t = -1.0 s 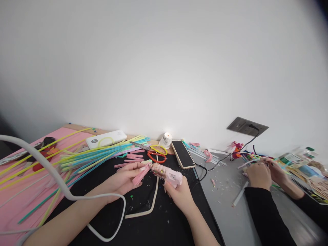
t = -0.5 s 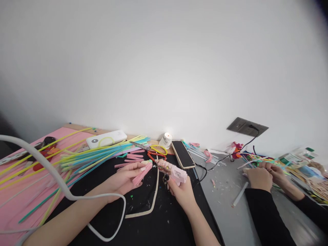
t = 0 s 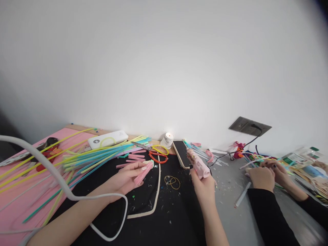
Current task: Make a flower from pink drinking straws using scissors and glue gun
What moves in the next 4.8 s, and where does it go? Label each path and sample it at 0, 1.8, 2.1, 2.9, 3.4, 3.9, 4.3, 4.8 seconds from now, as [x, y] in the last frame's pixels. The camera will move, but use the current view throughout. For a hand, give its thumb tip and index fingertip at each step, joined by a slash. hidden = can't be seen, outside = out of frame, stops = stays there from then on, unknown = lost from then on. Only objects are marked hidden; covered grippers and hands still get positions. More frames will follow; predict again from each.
pink hot glue gun: [199, 165] hidden [214, 165] [204, 163] [203, 172] [206, 174] stops
bundle of short pink straws: [143, 174] [144, 173] [145, 173] [144, 172] [144, 172] [137, 162] [132, 154] [134, 155]
short pink straw piece: hidden hidden hidden hidden hidden hidden [140, 149] [153, 142]

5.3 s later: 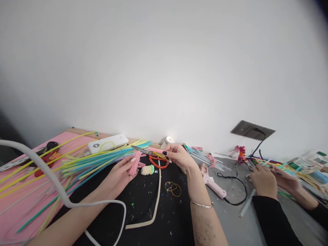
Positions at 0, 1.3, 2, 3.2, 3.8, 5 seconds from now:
bundle of short pink straws: [135, 164] [147, 157] [150, 163] [151, 166] stops
short pink straw piece: [157, 151] [162, 165] [159, 164] [158, 171] [156, 170] hidden
left hand: [137, 161]/[139, 156] [149, 153]/[149, 151] [152, 158]/[148, 156] [151, 163]/[148, 154] [152, 163]/[148, 154] [152, 160]/[148, 154]
right hand: [164, 154]/[164, 154] [162, 160]/[163, 161] [161, 160]/[158, 164] [157, 165]/[160, 168] [155, 166]/[160, 169] [154, 169]/[155, 168]

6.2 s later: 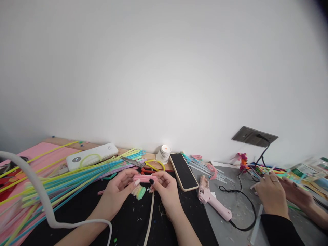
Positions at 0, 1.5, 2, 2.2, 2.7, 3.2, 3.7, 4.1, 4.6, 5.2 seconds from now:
left hand: [140, 180]/[137, 174] [139, 180]/[140, 178] [140, 182]/[141, 178] [139, 182]/[141, 178] [141, 184]/[141, 178] [141, 183]/[141, 181] [141, 183]/[141, 183] [141, 182]/[142, 179] [142, 184]/[142, 179] [142, 184]/[142, 183]
right hand: [151, 180]/[152, 177] [152, 178]/[152, 176] [149, 183]/[151, 172] [152, 180]/[152, 170] [148, 185]/[150, 176] [147, 186]/[150, 181] [147, 185]/[150, 183] [147, 188]/[150, 178] [147, 187]/[149, 181] [146, 185]/[147, 183]

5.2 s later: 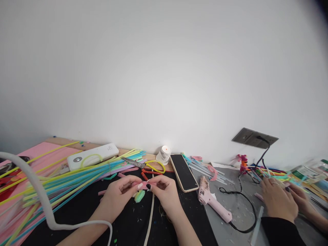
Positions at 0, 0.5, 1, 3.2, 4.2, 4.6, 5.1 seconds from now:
pink hot glue gun: [209, 198] [209, 198] [209, 198] [209, 197] hidden hidden [162, 185]
bundle of short pink straws: [145, 185] [144, 184] [144, 188] [135, 178] [137, 179] stops
left hand: [143, 184]/[142, 183] [142, 184]/[143, 182] [142, 185]/[142, 187] [136, 175]/[140, 169] [139, 174]/[140, 168] stops
right hand: [147, 186]/[148, 183] [147, 187]/[148, 182] [145, 190]/[146, 186] [218, 207]/[217, 195] unknown

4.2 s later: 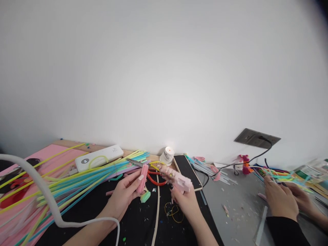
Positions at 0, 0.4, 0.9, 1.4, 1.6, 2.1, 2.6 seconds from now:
pink hot glue gun: hidden hidden [168, 185] [163, 190] [162, 191] [167, 187] [171, 183]

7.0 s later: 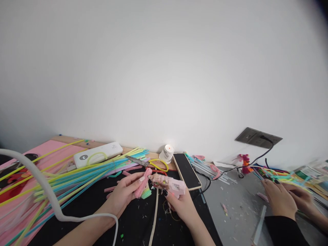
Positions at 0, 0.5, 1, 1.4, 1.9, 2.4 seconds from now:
pink hot glue gun: hidden [170, 184] [195, 177] [211, 172] [208, 177] [208, 178]

